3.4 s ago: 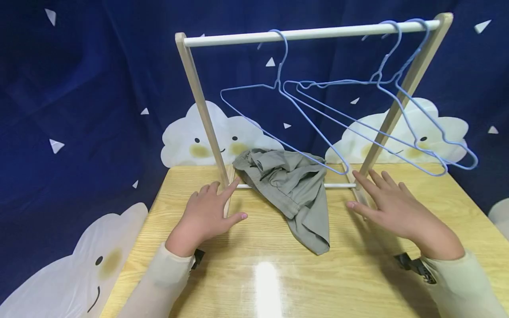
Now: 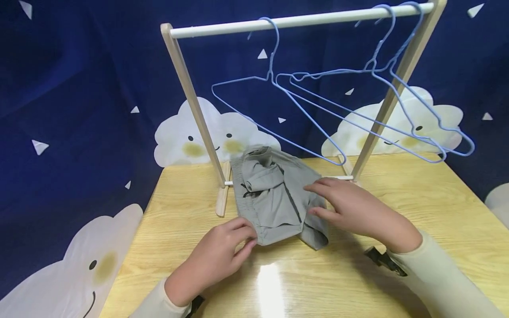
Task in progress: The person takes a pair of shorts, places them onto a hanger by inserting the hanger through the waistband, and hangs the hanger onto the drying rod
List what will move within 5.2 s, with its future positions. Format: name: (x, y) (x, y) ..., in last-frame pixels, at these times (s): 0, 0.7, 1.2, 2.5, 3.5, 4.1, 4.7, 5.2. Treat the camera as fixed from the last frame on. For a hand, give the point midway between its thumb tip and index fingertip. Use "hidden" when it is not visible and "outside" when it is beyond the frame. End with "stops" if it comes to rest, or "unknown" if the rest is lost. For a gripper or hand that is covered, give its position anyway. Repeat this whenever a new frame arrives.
gray drawstring shorts: (276, 194) (276, 180) (277, 189) (268, 211) (271, 205) (276, 203) (283, 205) (283, 207)
left hand: (258, 241) (261, 246) (251, 247) (200, 215) (198, 194) (197, 180) (199, 172) (200, 174)
right hand: (307, 198) (242, 217) (255, 203) (288, 178) (323, 169) (340, 168) (350, 170) (350, 172)

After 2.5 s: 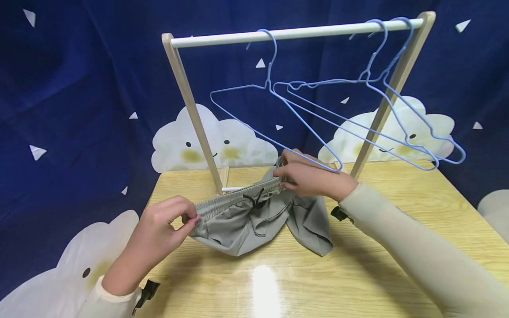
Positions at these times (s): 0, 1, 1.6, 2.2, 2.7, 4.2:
gray drawstring shorts: (265, 216) (268, 210) (273, 209) (281, 211) (280, 213) (282, 219)
left hand: (198, 221) (195, 199) (195, 185) (197, 178) (198, 179) (196, 183)
right hand: (285, 184) (319, 175) (336, 175) (345, 176) (345, 178) (357, 180)

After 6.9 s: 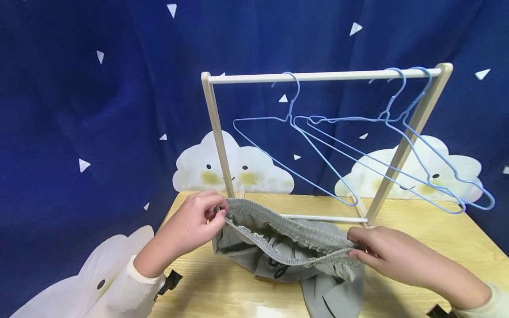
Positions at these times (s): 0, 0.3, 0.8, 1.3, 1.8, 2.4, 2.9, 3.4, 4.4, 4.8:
blue wire hanger: (290, 149) (290, 149) (290, 149) (290, 149) (290, 149) (296, 137) (310, 133) (315, 153) (333, 209) (325, 217)
right hand: (356, 254) (351, 256) (362, 202) (339, 165) (322, 168) (330, 165) (348, 167) (363, 190) (393, 239) (389, 243)

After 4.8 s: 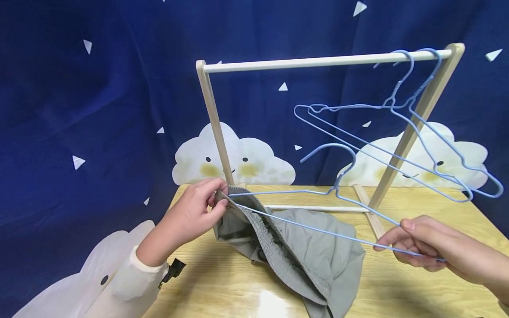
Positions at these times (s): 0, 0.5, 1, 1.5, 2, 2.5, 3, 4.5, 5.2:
gray drawstring shorts: (299, 251) (300, 252) (300, 252) (296, 253) (294, 253) (293, 254) (291, 255) hidden (281, 253)
blue wire hanger: (329, 214) (326, 213) (323, 212) (317, 210) (311, 211) (305, 211) (297, 211) hidden (299, 209)
left hand: (227, 201) (235, 198) (239, 194) (241, 195) (248, 195) (258, 195) (267, 194) unknown
right hand: (393, 235) (387, 234) (388, 234) (380, 232) (375, 231) (370, 230) (362, 230) (324, 269) (297, 263)

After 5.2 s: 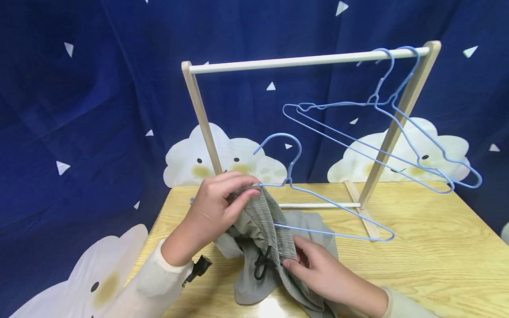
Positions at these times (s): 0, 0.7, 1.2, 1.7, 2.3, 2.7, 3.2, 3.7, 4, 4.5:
gray drawstring shorts: (272, 251) (273, 251) (268, 249) (261, 250) (263, 247) (269, 248) (276, 248) (279, 250) (279, 252) (281, 261)
blue wire hanger: (288, 207) (283, 207) (269, 198) (258, 194) (252, 195) (251, 197) (253, 199) (260, 202) (261, 202) (265, 208)
left hand: (262, 189) (257, 187) (246, 180) (235, 176) (230, 179) (230, 182) (231, 185) (238, 189) stops
right hand: (289, 260) (309, 251) (328, 246) (339, 243) (353, 222) (368, 214) (381, 203) (367, 191) (356, 185) (353, 198)

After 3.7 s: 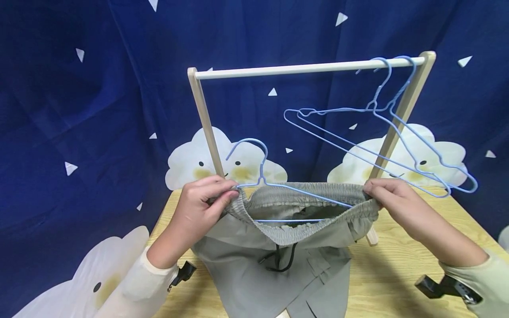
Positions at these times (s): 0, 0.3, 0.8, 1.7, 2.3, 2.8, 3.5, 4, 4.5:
gray drawstring shorts: (280, 251) (280, 253) (282, 262) (283, 264) (287, 267) (290, 269) (293, 267) stops
blue wire hanger: (262, 204) (262, 204) (266, 209) (282, 213) (290, 215) (294, 217) (301, 213) (300, 212) (296, 210)
left hand: (240, 191) (241, 190) (244, 191) (259, 198) (267, 203) (270, 205) (256, 204) (247, 205) (242, 202)
right hand: (366, 194) (355, 188) (352, 201) (324, 210) (321, 211) (321, 211) (329, 207) (331, 206) (332, 201)

